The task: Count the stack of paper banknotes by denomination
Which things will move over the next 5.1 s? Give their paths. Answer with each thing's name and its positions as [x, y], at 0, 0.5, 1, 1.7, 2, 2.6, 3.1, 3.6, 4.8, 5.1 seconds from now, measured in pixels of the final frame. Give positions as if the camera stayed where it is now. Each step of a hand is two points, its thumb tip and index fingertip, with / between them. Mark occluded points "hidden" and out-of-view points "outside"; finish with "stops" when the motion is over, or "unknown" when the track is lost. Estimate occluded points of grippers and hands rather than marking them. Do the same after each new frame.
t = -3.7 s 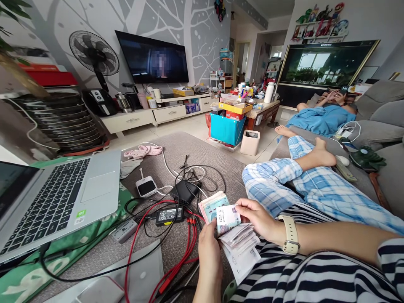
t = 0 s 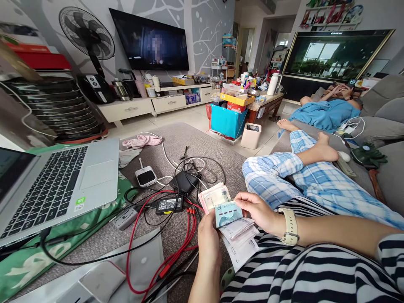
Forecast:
right hand: [235, 201]/[238, 210] [234, 203]/[236, 212] [233, 204]/[239, 206] [235, 198]/[239, 207] [235, 199]/[239, 208] [235, 199]/[238, 208] [235, 200]/[238, 211] [233, 204]/[235, 212] [230, 218]/[228, 197] [231, 206]/[237, 202]

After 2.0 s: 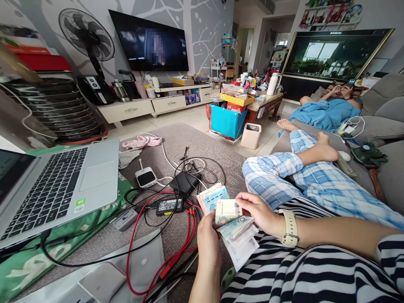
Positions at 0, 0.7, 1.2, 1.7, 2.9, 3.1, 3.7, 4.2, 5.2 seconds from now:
right hand: [235, 200]/[239, 209] [235, 200]/[238, 209] [235, 201]/[238, 212] [233, 205]/[235, 213] [230, 219]/[228, 198] [231, 207]/[237, 203] [233, 201]/[242, 206] [234, 201]/[235, 207] [235, 201]/[236, 208]

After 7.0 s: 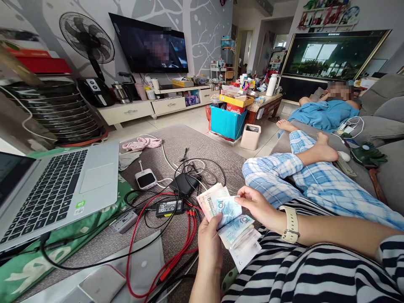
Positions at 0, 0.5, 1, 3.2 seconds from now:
left hand: [223, 213]/[220, 205] [215, 210]/[217, 204] [217, 211]/[218, 205] [218, 212]/[218, 206]
right hand: [234, 199]/[238, 201] [235, 197]/[239, 206] [235, 199]/[240, 207] [233, 208]/[238, 217]

